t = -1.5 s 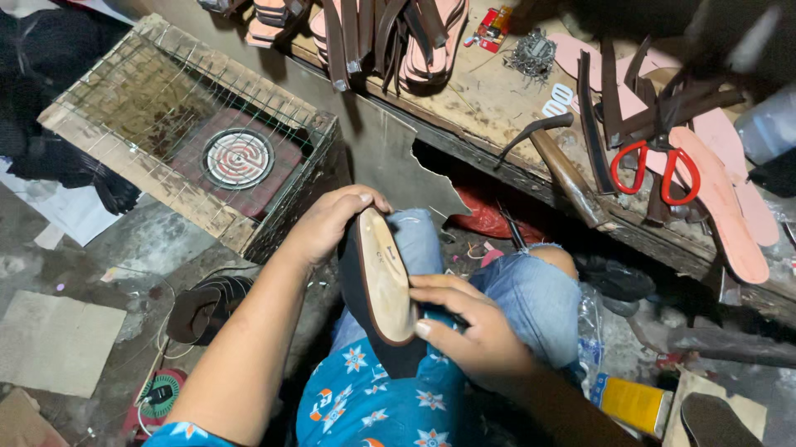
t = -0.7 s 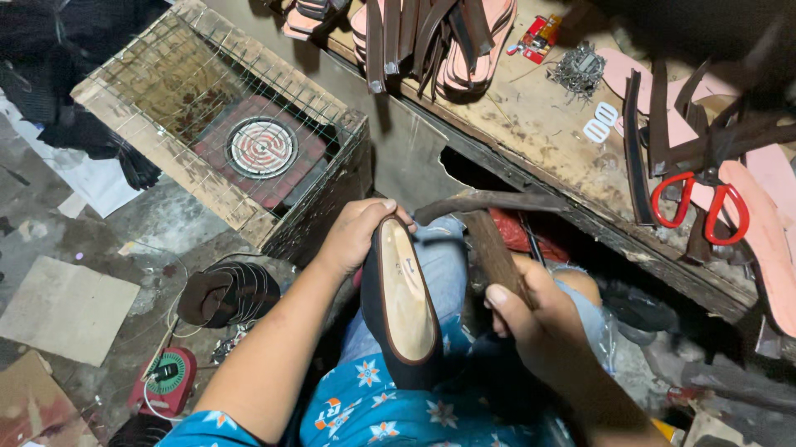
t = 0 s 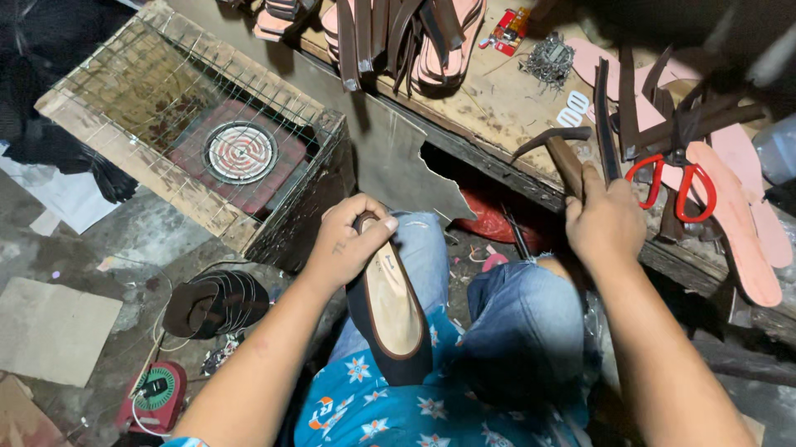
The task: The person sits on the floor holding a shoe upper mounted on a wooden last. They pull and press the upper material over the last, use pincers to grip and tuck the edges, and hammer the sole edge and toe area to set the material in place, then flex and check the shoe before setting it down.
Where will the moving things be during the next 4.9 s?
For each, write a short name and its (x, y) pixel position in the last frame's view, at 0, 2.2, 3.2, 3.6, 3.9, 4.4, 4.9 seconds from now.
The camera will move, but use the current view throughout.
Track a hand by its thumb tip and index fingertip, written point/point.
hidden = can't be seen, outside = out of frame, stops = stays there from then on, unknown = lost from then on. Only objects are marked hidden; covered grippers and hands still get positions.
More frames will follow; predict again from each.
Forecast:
black shoe upper on wooden last: (389, 304) (206, 243) (227, 154) (225, 156) (188, 224) (220, 241) (458, 280)
left hand: (391, 224)/(384, 224) (243, 251)/(172, 224) (206, 175)/(201, 171) (207, 181)/(192, 175) (224, 216)/(179, 211) (260, 324)/(248, 303) (404, 298)/(423, 257)

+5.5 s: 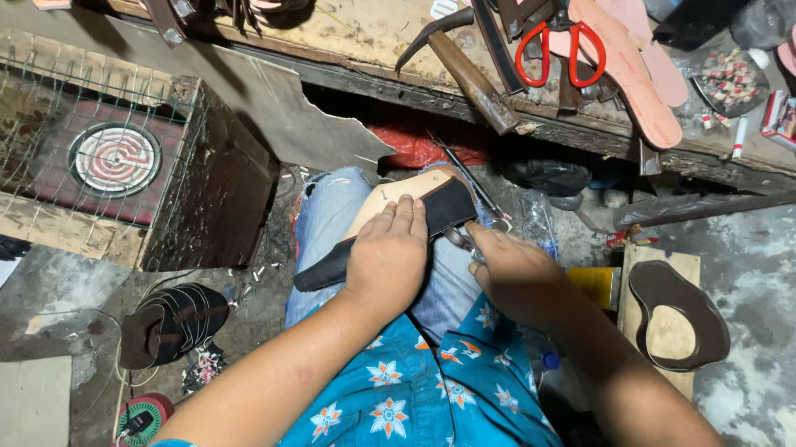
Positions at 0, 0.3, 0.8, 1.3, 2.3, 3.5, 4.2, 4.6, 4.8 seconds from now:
black shoe upper on wooden last: (388, 227) (390, 228) (394, 219) (416, 213) (390, 196) (390, 206) (398, 195) (399, 200) (401, 201)
metal pincers: (468, 245) (467, 252) (455, 246) (451, 247) (443, 267) (387, 253) (393, 239) (410, 240) (411, 241)
left hand: (414, 241)/(415, 201) (415, 242)/(415, 201) (421, 238)/(412, 193) (432, 208)/(411, 203) (353, 217)/(319, 173) (345, 248)/(350, 214) (370, 230)/(365, 185) (376, 242)/(361, 196) (374, 242)/(361, 197)
right hand: (476, 268)/(477, 227) (478, 275)/(480, 250) (467, 267)/(472, 257) (471, 268)/(467, 237) (436, 292)/(424, 278) (398, 281)/(401, 263) (416, 251)/(417, 241) (429, 261)/(435, 253) (428, 265)/(432, 256)

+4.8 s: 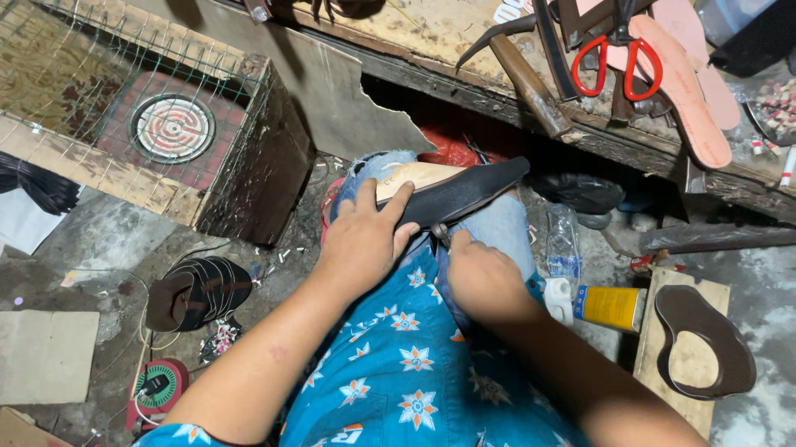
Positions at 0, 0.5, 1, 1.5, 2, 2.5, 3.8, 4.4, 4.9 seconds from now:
black shoe upper on wooden last: (443, 194) (444, 188) (447, 186) (450, 189) (451, 184) (449, 187) (455, 184) stops
metal pincers: (444, 236) (452, 218) (451, 217) (464, 221) (469, 212) (472, 214) (488, 208) stops
left hand: (411, 230)/(404, 186) (427, 215)/(419, 170) (433, 207)/(424, 164) (437, 213)/(428, 168) (445, 207)/(434, 162) (445, 208)/(434, 164) (459, 206)/(451, 163) (457, 205)/(454, 160) (459, 201)/(458, 155)
right hand: (458, 260)/(463, 253) (472, 240)/(474, 228) (467, 240)/(471, 232) (485, 244)/(488, 238) (492, 234)/(494, 223) (494, 230)/(495, 224) (504, 229)/(508, 210) (496, 230)/(504, 217) (502, 226)/(506, 193)

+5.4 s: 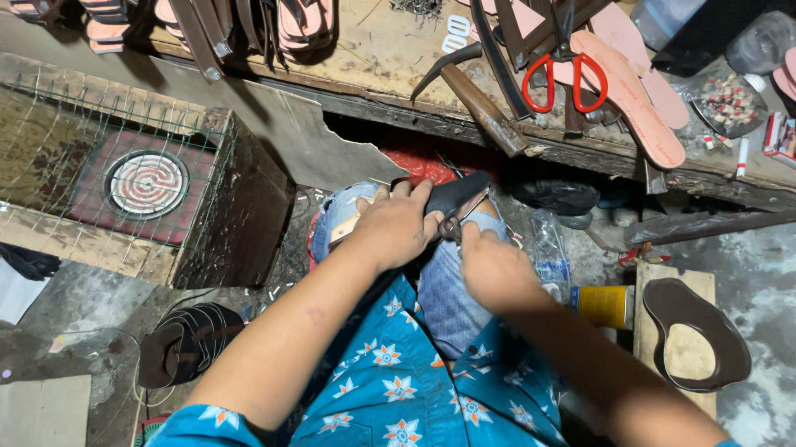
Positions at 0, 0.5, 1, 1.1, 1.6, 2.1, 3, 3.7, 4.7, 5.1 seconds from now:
black shoe upper on wooden last: (423, 206) (424, 214) (419, 218) (417, 216) (415, 221) (416, 221) (411, 218) (417, 235) (413, 234) (412, 227)
wooden-handled cobbler's hammer: (476, 102) (476, 102) (476, 102) (476, 102) (476, 102) (476, 102) (476, 102) (507, 140) (485, 236) (440, 240)
metal pincers: (454, 232) (465, 238) (468, 238) (465, 235) (473, 239) (472, 267) (487, 318) stops
left hand: (438, 220)/(426, 181) (444, 228)/(431, 190) (448, 227)/(432, 188) (448, 220)/(431, 190) (450, 228)/(435, 192) (448, 227)/(436, 190) (453, 225)/(430, 203) (428, 249)/(431, 207) (387, 257)/(401, 217) (389, 252)/(402, 215)
right hand: (475, 256)/(478, 241) (476, 269)/(483, 250) (476, 257)/(485, 243) (477, 259)/(484, 244) (483, 257)/(486, 231) (465, 267)/(451, 261) (483, 305)/(477, 259) (503, 189)/(504, 189) (483, 263)/(494, 254) (449, 274)/(465, 262)

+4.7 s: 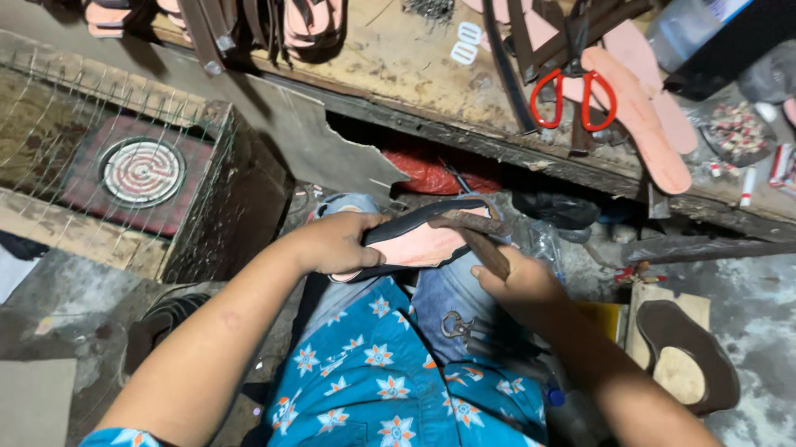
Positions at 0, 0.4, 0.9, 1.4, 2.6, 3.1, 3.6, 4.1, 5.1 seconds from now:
black shoe upper on wooden last: (410, 241) (410, 234) (413, 247) (416, 212) (377, 229) (386, 228) (371, 227) (372, 224) (379, 228)
wooden-handled cobbler's hammer: (483, 248) (437, 250) (465, 191) (492, 100) (502, 109) stops
metal pincers: (483, 338) (483, 338) (483, 338) (483, 338) hidden (480, 323) (399, 282) (379, 260) (376, 265)
left hand: (382, 264)/(398, 223) (384, 258)/(400, 221) (390, 281)/(407, 214) (432, 198)/(421, 154) (376, 237)/(353, 218) (370, 281)/(363, 219) (367, 283)/(353, 228) (361, 266)/(351, 209) (370, 270)/(378, 215)
right hand: (479, 274)/(490, 266) (444, 284)/(460, 273) (471, 229)/(492, 208) (499, 129)/(513, 92) (398, 239)/(398, 223) (468, 333)/(473, 304) (397, 303)/(391, 276) (372, 265)/(388, 247) (389, 269)/(394, 255)

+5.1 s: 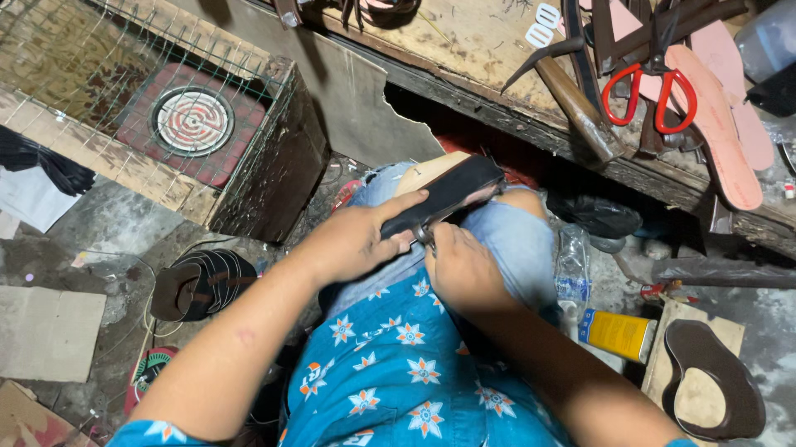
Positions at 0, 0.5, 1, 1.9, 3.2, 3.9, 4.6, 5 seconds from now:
black shoe upper on wooden last: (425, 205) (435, 207) (434, 204) (439, 207) (446, 220) (447, 219) stops
metal pincers: (425, 240) (431, 246) (430, 238) (449, 246) (449, 257) (461, 252) (500, 331) (518, 342)
left hand: (410, 246)/(426, 192) (421, 229)/(433, 203) (420, 217)/(426, 185) (427, 234)/(435, 199) (432, 248)/(453, 215) (441, 239)/(455, 204) (463, 214)/(431, 196) (453, 240)/(438, 181)
right hand: (427, 248)/(433, 235) (448, 268)/(451, 257) (442, 260)/(448, 250) (467, 267)/(476, 256) (451, 280)/(459, 266) (472, 279)/(478, 267) (504, 363)/(496, 313) (550, 166)/(583, 113)

